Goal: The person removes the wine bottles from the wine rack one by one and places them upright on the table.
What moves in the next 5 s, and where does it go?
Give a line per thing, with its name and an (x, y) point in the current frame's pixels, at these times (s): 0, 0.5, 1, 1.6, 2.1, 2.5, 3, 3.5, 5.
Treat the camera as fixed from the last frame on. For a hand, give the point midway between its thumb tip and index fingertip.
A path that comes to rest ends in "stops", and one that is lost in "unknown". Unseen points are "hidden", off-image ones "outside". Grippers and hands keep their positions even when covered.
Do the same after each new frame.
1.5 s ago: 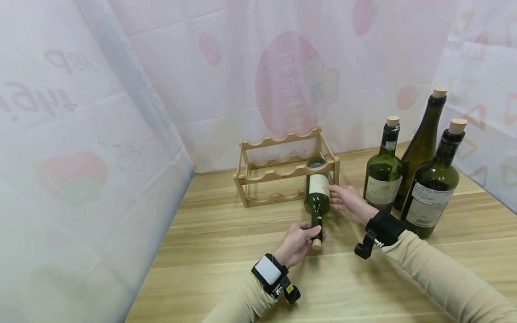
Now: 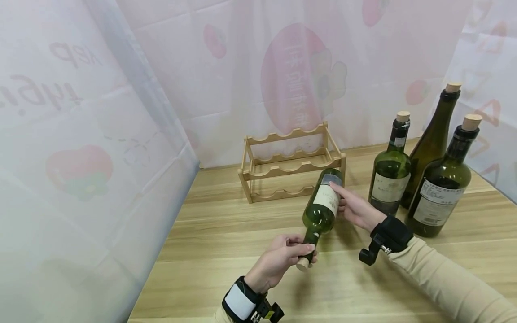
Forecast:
green wine bottle with cork and white label: (322, 206) (323, 207) (324, 208) (330, 207) (335, 207) (334, 205) (328, 205) (328, 198) (335, 188)
left hand: (309, 246) (310, 248) (311, 248) (316, 249) (321, 248) (315, 240) (303, 231) (299, 193) (308, 153)
right hand: (322, 188) (323, 188) (324, 189) (328, 187) (334, 187) (346, 186) (330, 195) (321, 198) (328, 200)

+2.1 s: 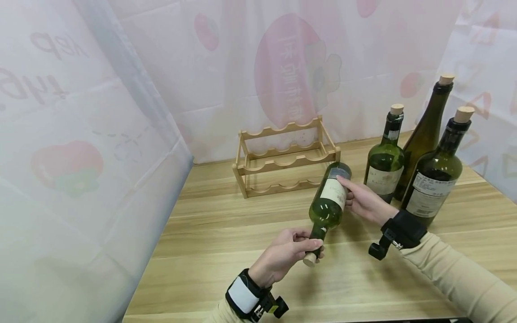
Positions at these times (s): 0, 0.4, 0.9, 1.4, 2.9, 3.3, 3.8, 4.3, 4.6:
green wine bottle with cork and white label: (330, 201) (328, 199) (323, 199) (323, 192) (330, 182) (334, 182) (338, 182) (343, 182) (346, 184)
left hand: (316, 242) (310, 234) (298, 225) (293, 188) (302, 147) (307, 147) (311, 147) (316, 147) (319, 148)
right hand: (329, 181) (341, 180) (325, 189) (316, 192) (323, 194) (327, 194) (331, 193) (336, 193) (338, 194)

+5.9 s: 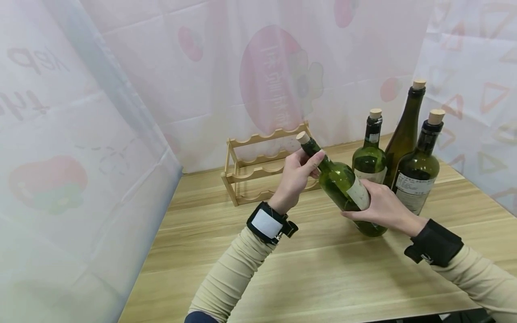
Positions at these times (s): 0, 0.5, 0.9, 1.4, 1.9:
green wine bottle with cork and white label: (344, 188) (349, 190) (357, 188) (362, 189) (369, 188)
left hand: (316, 156) (323, 157) (335, 154) (349, 153) (367, 151)
right hand: (339, 200) (346, 202) (353, 202) (355, 202) (358, 201)

